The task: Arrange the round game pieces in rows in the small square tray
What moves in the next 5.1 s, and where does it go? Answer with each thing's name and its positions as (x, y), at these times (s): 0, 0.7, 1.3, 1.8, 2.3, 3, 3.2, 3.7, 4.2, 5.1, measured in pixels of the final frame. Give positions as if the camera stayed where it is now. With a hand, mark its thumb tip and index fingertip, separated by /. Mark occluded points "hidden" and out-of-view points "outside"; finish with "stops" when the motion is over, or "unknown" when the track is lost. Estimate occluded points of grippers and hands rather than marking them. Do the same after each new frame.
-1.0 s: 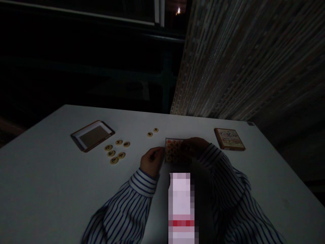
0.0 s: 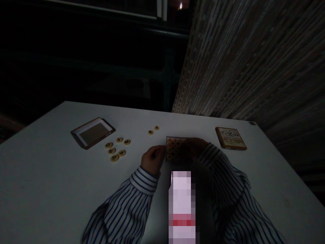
left hand: (164, 150)/(164, 148) (164, 150)/(164, 148) (164, 150)/(164, 148) (163, 150)/(163, 148) (164, 151)/(164, 148) (166, 161)/(167, 154) stops
right hand: (183, 151)/(184, 150) (183, 151)/(183, 152) (184, 150)/(183, 148) (178, 153)/(176, 151) (183, 147)/(180, 143) (192, 164)/(190, 151) (192, 163)/(192, 150) (191, 163)/(190, 154) (191, 162)/(189, 155) (191, 162)/(190, 152)

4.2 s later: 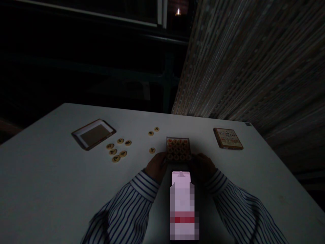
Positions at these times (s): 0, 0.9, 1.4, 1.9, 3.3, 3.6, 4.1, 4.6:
round wooden game piece: (152, 150) (152, 150) (152, 150) (152, 150) (152, 152) (151, 150) (153, 149) (166, 146)
left hand: (167, 162)/(169, 153) (166, 162)/(169, 153) (166, 162)/(169, 155) (166, 161)/(168, 155) (153, 153)/(152, 148) (152, 152)/(152, 147) (158, 152)/(153, 147) (171, 149)/(166, 143)
right hand: (191, 162)/(189, 155) (191, 162)/(190, 152) (191, 161)/(190, 152) (189, 162)/(191, 152) (170, 152)/(169, 148) (171, 151)/(170, 149) (176, 149)/(175, 145) (182, 147)/(180, 143)

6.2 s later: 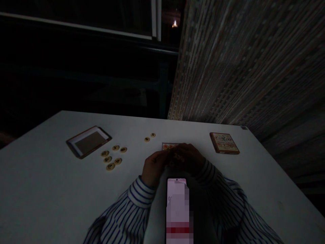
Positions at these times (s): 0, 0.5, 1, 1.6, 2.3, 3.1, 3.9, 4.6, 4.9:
left hand: (168, 155)/(169, 152) (162, 152)/(163, 150) (159, 153)/(159, 152) (161, 156)/(161, 153) stops
right hand: (171, 159)/(171, 154) (176, 157)/(175, 151) (181, 155)/(180, 149) (185, 157)/(184, 154) stops

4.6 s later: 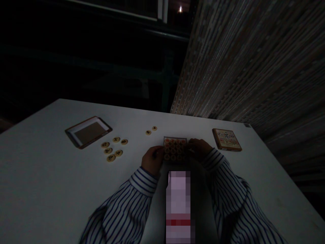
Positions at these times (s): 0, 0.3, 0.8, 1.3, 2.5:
left hand: (163, 150)/(163, 148) (163, 151)/(163, 149) (164, 151)/(163, 148) (164, 151)/(163, 148) (163, 158)/(165, 154)
right hand: (187, 151)/(186, 150) (187, 152)/(186, 151) (186, 151)/(185, 149) (183, 155)/(180, 150) (189, 164)/(188, 154)

